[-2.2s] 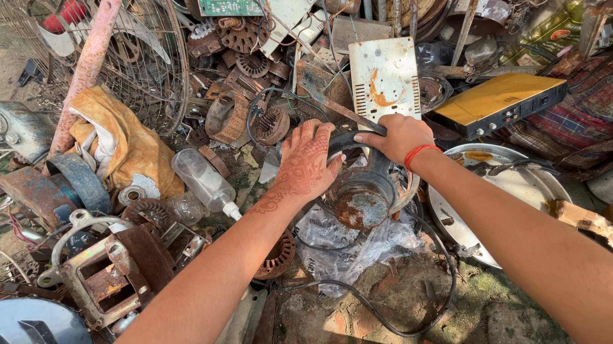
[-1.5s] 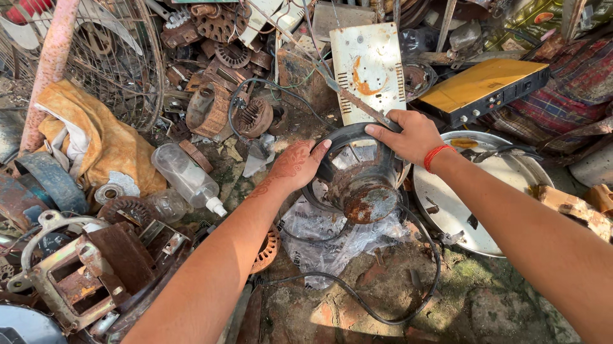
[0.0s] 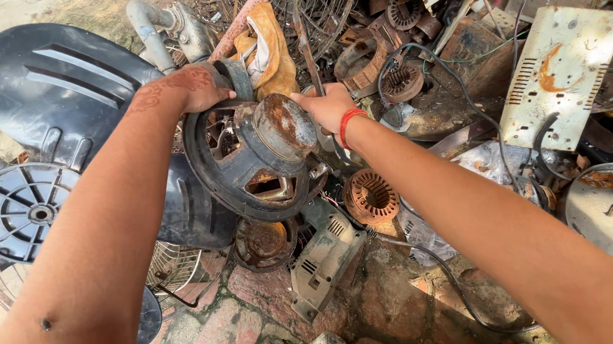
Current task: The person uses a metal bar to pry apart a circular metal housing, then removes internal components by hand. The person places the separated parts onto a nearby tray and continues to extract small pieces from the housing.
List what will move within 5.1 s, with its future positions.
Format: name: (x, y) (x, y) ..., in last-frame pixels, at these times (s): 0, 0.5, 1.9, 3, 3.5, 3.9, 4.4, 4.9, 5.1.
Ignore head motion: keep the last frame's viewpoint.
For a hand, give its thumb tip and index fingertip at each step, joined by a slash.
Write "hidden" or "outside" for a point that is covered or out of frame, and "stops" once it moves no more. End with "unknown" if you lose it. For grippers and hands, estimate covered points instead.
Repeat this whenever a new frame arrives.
round speaker frame with rusty magnet: (257, 155) (253, 154) (243, 151) stops
flat metal pry bar: (308, 59) (273, 61) (562, 113) (516, 121) (511, 120) (513, 113) (518, 92) (498, 95) (494, 99)
curved black rubber strip: (539, 145) (539, 145) (539, 145) (539, 145) (494, 171) (479, 234) stops
left hand: (234, 93)/(209, 108) (234, 95)/(212, 86) (538, 123)/(526, 112) (477, 135)/(467, 123) (472, 132)/(462, 122) (476, 124)/(463, 113) (481, 111)/(464, 102) (465, 116)/(446, 113) (462, 120)/(445, 114)
right hand: (293, 95)/(304, 106) (286, 96)/(290, 118) (580, 127)/(586, 116) (532, 178)/(547, 156) (507, 199)/(506, 190) (506, 216)/(495, 196) (553, 131)/(560, 112) (521, 149)/(516, 101) (522, 142)/(510, 101)

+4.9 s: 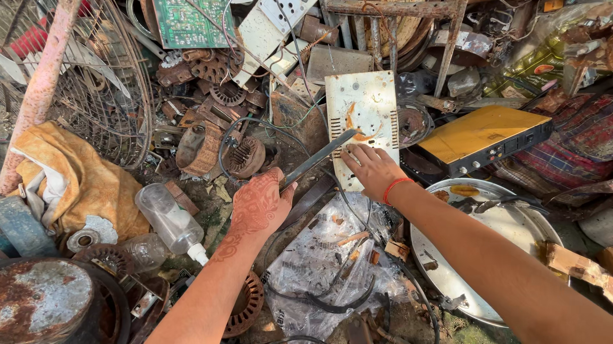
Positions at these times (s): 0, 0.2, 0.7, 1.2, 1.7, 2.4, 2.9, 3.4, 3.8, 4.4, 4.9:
flat metal pry bar: (316, 159) (317, 161) (314, 160) (315, 151) (316, 132) (287, 136) (290, 142) (295, 139) (296, 138) (302, 133) (298, 127)
white vented metal panel with rust stain: (363, 127) (363, 127) (360, 127) (381, 123) (398, 109) (397, 108) (367, 123) (362, 132) (361, 131) (370, 135) (367, 130)
left hand: (295, 186)/(278, 186) (295, 189)/(281, 185) (294, 186)/(280, 185) (293, 178)/(279, 174) (295, 165)/(279, 161) (264, 170)/(248, 165) (269, 174)/(254, 171) (276, 169)/(262, 165) (278, 166)/(265, 164) (283, 162)/(267, 158) (272, 156)/(255, 150)
right hand: (365, 191)/(344, 150) (363, 184)/(340, 151) (354, 164)/(325, 153) (346, 186)/(340, 146) (385, 144)/(376, 113) (359, 131)/(367, 104) (346, 177)/(363, 155) (368, 164)/(400, 149) (371, 153)/(398, 151) (386, 150)/(395, 151) (378, 142)/(404, 152)

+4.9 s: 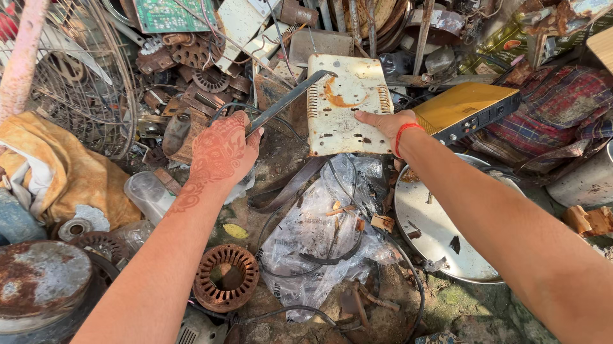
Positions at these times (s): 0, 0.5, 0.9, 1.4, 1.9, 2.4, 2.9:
flat metal pry bar: (283, 102) (250, 93) (211, 82) (239, 120) (255, 128) (261, 145) (284, 187)
white vented metal panel with rust stain: (349, 105) (311, 105) (312, 140) (322, 232) (290, 195) (309, 234) (309, 234)
left hand: (260, 131)/(243, 127) (224, 127)/(210, 114) (188, 124)/(171, 121) (214, 152)/(201, 146) (228, 159)/(215, 154) (233, 169)/(225, 166) (268, 204)/(257, 195)
right hand: (360, 116)/(385, 126) (317, 135)/(343, 125) (323, 158)/(339, 140) (327, 215)/(335, 197) (315, 201)/(314, 187) (322, 218)/(333, 206) (306, 197)/(298, 177)

